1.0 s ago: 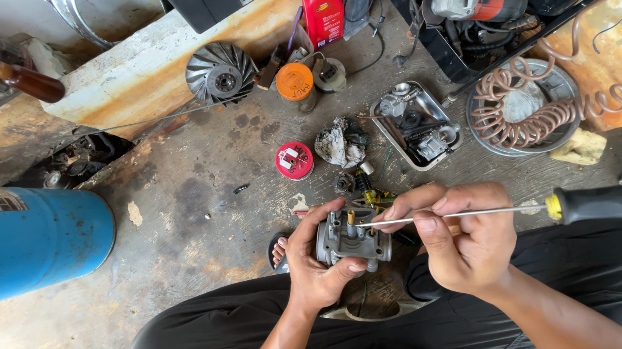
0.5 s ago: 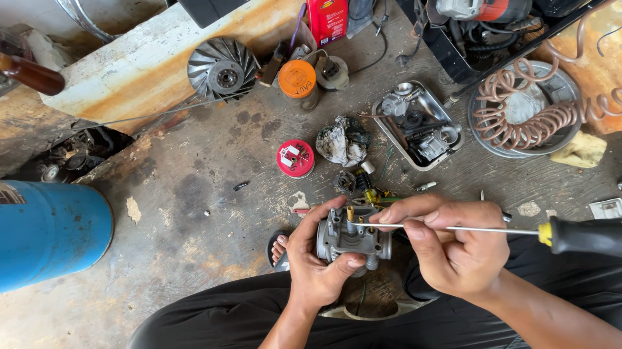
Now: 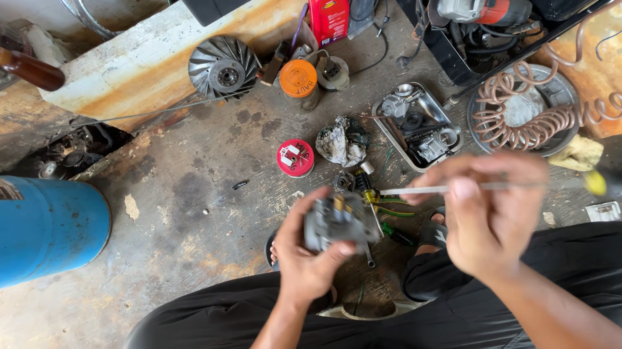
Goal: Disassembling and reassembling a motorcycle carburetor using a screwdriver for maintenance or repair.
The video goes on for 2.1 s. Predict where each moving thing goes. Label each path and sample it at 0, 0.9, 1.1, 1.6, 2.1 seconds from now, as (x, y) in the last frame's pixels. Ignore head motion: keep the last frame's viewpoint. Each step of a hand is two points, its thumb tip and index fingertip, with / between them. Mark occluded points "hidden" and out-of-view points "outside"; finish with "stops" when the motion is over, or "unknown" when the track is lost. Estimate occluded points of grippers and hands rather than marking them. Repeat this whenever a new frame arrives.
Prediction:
gray metal carburetor: (338, 224) (299, 186) (304, 182) (309, 177) (322, 171)
long screwdriver with black and yellow handle: (530, 184) (349, 222) (336, 225) stops
dirty white rag: (341, 142) (341, 142) (338, 139) (376, 105) hidden
left hand: (357, 248)/(328, 189) (260, 185)/(272, 155) (267, 185)/(284, 158) (269, 174)/(306, 157) (285, 150)/(332, 146)
right hand: (458, 182)/(485, 161) (333, 221)/(337, 222) (348, 171)/(347, 152) (377, 106)/(370, 106) (489, 128)/(465, 87)

